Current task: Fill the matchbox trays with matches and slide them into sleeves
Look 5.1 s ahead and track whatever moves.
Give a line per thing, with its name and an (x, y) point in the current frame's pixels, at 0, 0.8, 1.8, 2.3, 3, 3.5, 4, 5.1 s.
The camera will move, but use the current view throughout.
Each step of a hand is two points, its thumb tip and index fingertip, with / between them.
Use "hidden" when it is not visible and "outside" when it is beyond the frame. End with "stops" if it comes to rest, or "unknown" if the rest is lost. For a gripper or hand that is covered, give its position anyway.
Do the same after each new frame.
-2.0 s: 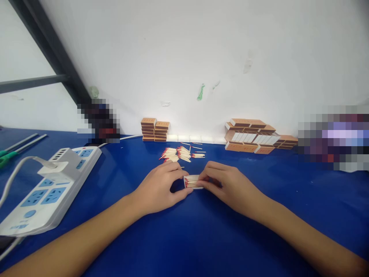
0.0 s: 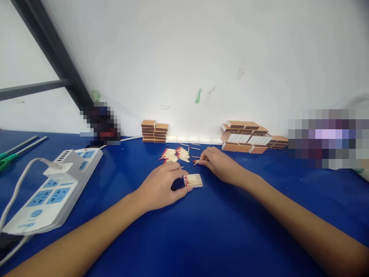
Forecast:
few red-tipped matches: (198, 162) (202, 168) (195, 182) hidden hidden hidden hidden hidden
couple of red-tipped matches: (195, 157) (195, 157) (195, 157) (195, 157) (194, 151) (193, 148) (191, 154) (189, 178)
right hand: (199, 161)/(203, 164) (204, 166)/(209, 170) (199, 178)/(201, 183) (205, 171)/(208, 175) (194, 151)/(196, 146) (194, 149)/(195, 147) (194, 153)/(197, 157) (193, 176)/(194, 179)

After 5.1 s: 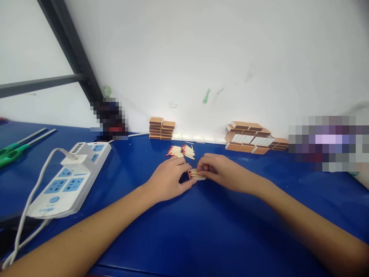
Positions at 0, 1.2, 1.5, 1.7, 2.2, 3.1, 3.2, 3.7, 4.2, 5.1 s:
red-tipped match: hidden (198, 142) (194, 144) (190, 141) (188, 142) (188, 142) (188, 143) (192, 169) hidden hidden
right hand: (199, 172)/(200, 175) (203, 143)/(202, 145) (199, 145)/(200, 146) (192, 142)/(194, 142) (188, 142)/(190, 143) (189, 141)/(191, 141) (190, 141)/(192, 141) (196, 167)/(200, 171) (195, 145)/(198, 147) (190, 143)/(189, 143)

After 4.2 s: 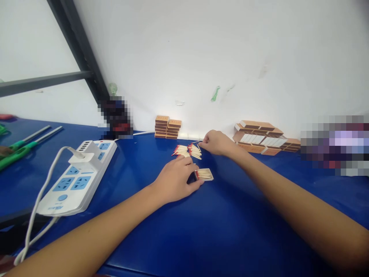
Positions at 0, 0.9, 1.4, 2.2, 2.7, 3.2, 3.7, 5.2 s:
white matchbox tray: (204, 175) (204, 176) (202, 173) (203, 174) (201, 173) (202, 174) (202, 175) (217, 199)
red-tipped match: hidden hidden hidden (194, 156) (200, 165) (201, 171) (201, 172) hidden
left hand: (203, 181)/(200, 173) (203, 182)/(200, 174) (201, 179)/(197, 173) (201, 179)/(198, 173) (200, 178)/(196, 172) (201, 179)/(198, 173) (202, 180)/(197, 174) (212, 206)/(208, 199)
right hand: (201, 144)/(205, 147) (197, 143)/(196, 142) (202, 152)/(206, 155) (196, 157)/(198, 159) (203, 164)/(208, 167) (204, 170)/(207, 174) (204, 173)/(208, 177) (187, 165)/(191, 167)

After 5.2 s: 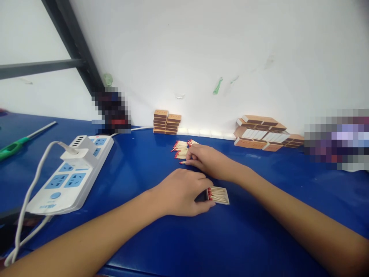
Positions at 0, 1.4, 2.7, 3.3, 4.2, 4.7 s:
white matchbox tray: (218, 195) (202, 171) (203, 169) (202, 167) (198, 164) (199, 165)
red-tipped match: (184, 162) (200, 169) hidden hidden hidden hidden
pinch of red-tipped matches: hidden hidden (195, 149) (195, 151) (198, 163) (199, 163)
left hand: (213, 203)/(208, 195) (201, 177)/(195, 175) (201, 176)/(197, 171) (200, 174)/(197, 168) (198, 170)/(193, 166) (198, 171)/(194, 166)
right hand: (187, 161)/(191, 163) (204, 169)/(205, 172) (198, 150)/(199, 150) (199, 150)/(201, 151) (201, 163)/(202, 165) (201, 163)/(205, 166)

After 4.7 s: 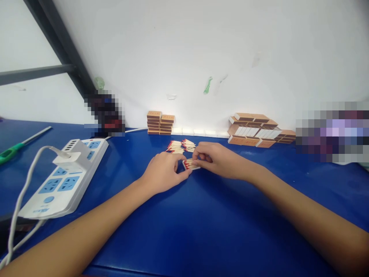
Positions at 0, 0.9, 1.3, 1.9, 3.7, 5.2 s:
white matchbox tray: (191, 165) (192, 164) (192, 164) (192, 164) (192, 165) (199, 160)
orange-brown matchbox sleeve: hidden hidden hidden hidden (259, 120) (215, 154)
left hand: (191, 170)/(187, 165) (190, 170)/(187, 166) (191, 170)/(188, 166) (190, 170)/(188, 166) (191, 171)/(188, 167) (197, 168)/(196, 157)
right hand: (193, 162)/(198, 165) (196, 160)/(196, 163) (196, 159)/(196, 163) (195, 158)/(197, 163) (251, 121)/(252, 125) (223, 150)/(225, 161)

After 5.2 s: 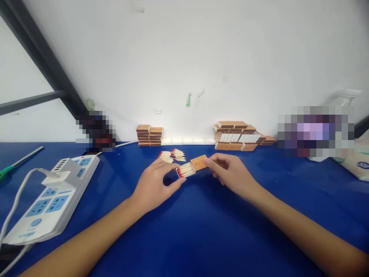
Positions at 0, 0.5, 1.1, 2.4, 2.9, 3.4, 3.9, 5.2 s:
orange-brown matchbox sleeve: (199, 163) (201, 164) (205, 162) (189, 174) (163, 125) (152, 127) (149, 127) (152, 125)
left hand: (184, 178)/(183, 167) (184, 178)/(183, 165) (186, 179)/(184, 165) (185, 182)/(185, 160) (176, 174)/(177, 166) (176, 175)/(177, 171) (177, 175)/(177, 176) (169, 165)/(167, 171)
right hand: (205, 159)/(210, 169) (206, 161)/(212, 172) (210, 157)/(218, 170) (193, 182)/(184, 165) (165, 131)/(165, 125) (158, 134)/(159, 128) (156, 135)/(158, 131) (209, 133)/(209, 137)

